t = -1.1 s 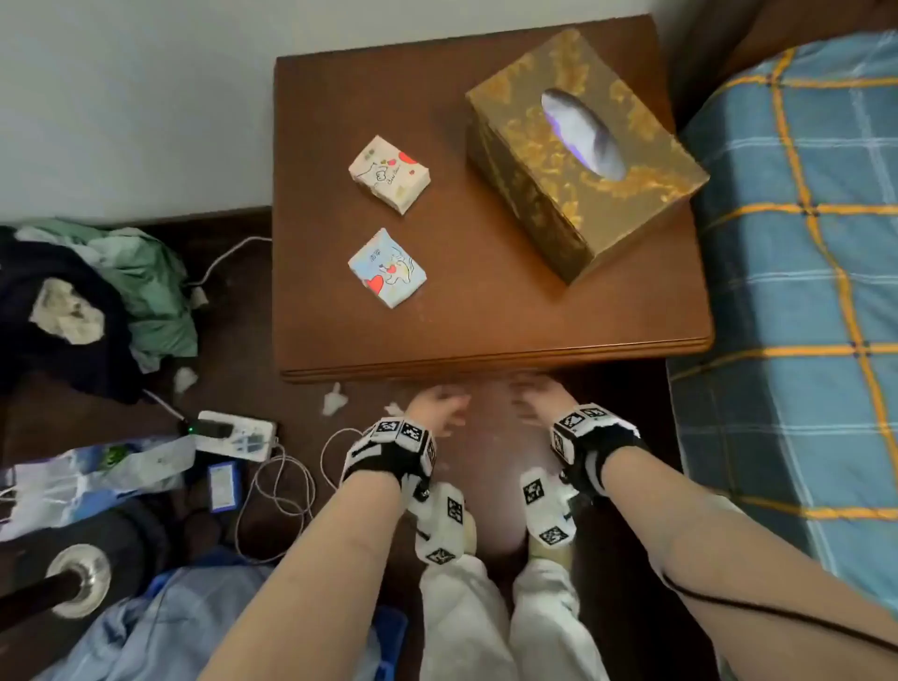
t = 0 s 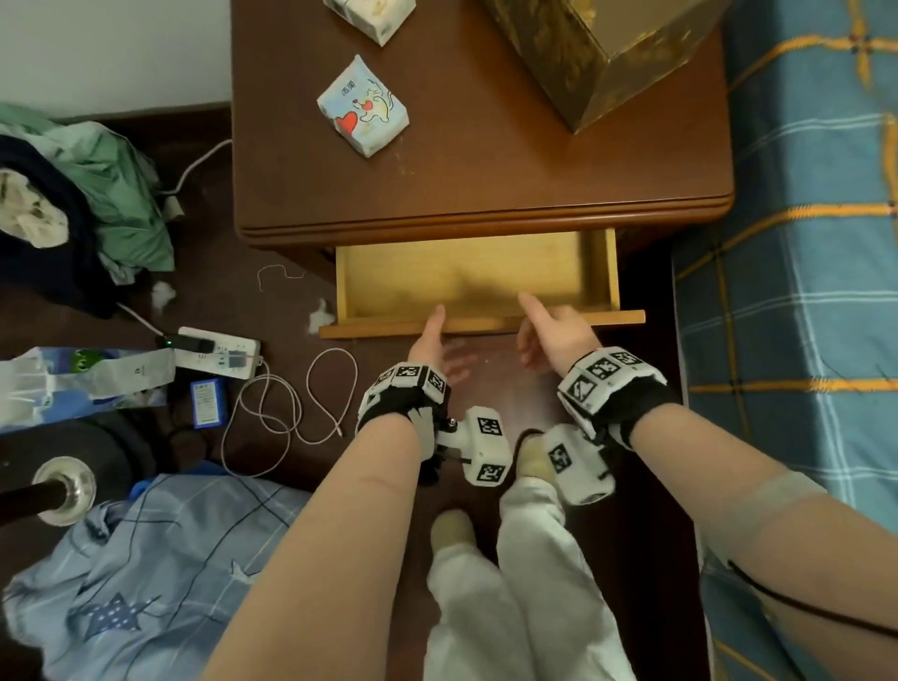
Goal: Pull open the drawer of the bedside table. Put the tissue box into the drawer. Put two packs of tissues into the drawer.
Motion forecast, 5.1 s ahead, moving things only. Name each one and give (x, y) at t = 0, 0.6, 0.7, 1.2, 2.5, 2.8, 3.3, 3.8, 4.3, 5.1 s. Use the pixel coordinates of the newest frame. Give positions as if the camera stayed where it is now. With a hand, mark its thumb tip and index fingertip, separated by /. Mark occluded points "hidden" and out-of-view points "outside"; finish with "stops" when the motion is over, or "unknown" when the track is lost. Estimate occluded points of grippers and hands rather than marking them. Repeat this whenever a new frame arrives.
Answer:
wooden drawer: (478, 281) (477, 293) (478, 307) (482, 317) stops
gold patterned tissue box: (603, 35) (603, 35) (603, 35) (603, 35) (563, 156) (527, 286) (512, 311) (518, 318) (526, 315) (535, 311)
left hand: (443, 304)/(450, 328) (440, 344)/(442, 342) (443, 366)/(440, 366) (423, 270)/(421, 242) (529, 67)/(448, 41) (453, 330)/(415, 315) (461, 329)/(426, 305) (477, 340)/(449, 318) (471, 341)/(448, 318) (362, 103)/(330, 61)
right hand: (520, 289)/(514, 347) (525, 358)/(532, 334) (527, 388)/(535, 359) (522, 258)/(515, 214) (698, 115)/(710, 107) (636, 295)/(665, 240) (588, 311)/(616, 260) (586, 311)/(614, 281) (593, 319)/(623, 301) outside

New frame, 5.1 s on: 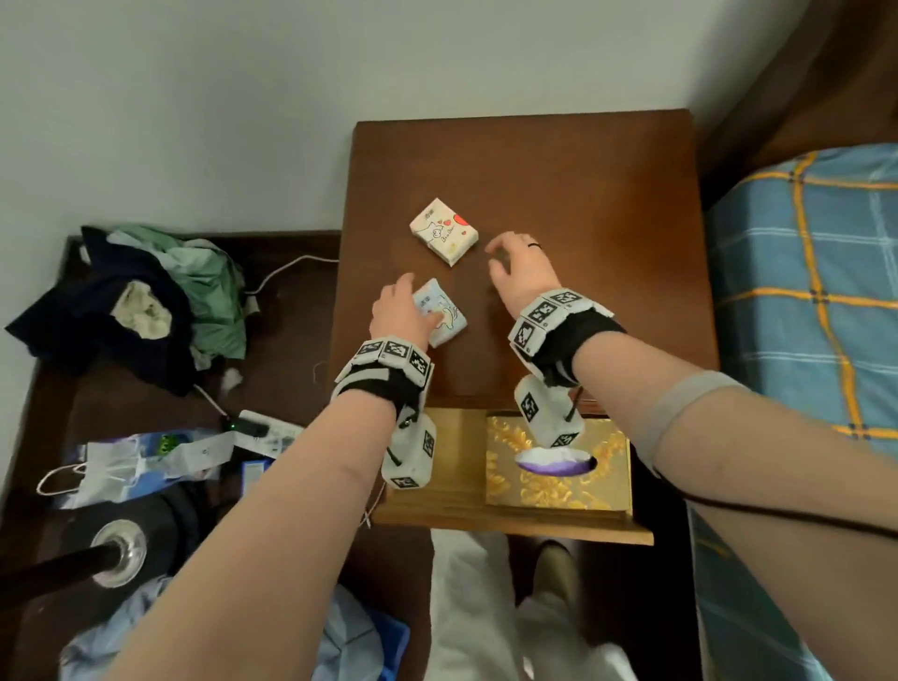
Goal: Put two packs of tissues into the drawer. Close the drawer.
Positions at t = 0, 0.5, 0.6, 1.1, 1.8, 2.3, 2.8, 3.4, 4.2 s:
wooden drawer: (514, 470) (514, 470) (514, 470) (514, 470) (514, 470) (514, 470) (514, 470) (514, 470) (509, 450)
light blue tissue pack: (439, 312) (414, 223) (434, 235) (439, 249) (452, 348) (447, 469) (466, 466) (465, 469) (466, 460)
cream tissue pack: (443, 230) (437, 223) (414, 251) (414, 251) (447, 318) hidden hidden hidden hidden
left hand: (434, 312)/(413, 277) (415, 224)/(406, 220) (435, 234)/(421, 232) (444, 248)/(406, 243) (443, 354)/(427, 333) (436, 472)/(418, 445) (459, 468)/(447, 446) (457, 455)/(432, 438) (418, 506)/(409, 530)
right hand: (496, 261)/(489, 252) (457, 234)/(464, 239) (473, 238)/(470, 244) (445, 246)/(449, 249) (459, 352)/(485, 345) (526, 502)/(529, 465) (541, 514)/(551, 482) (571, 501)/(571, 472) (604, 521)/(632, 515)

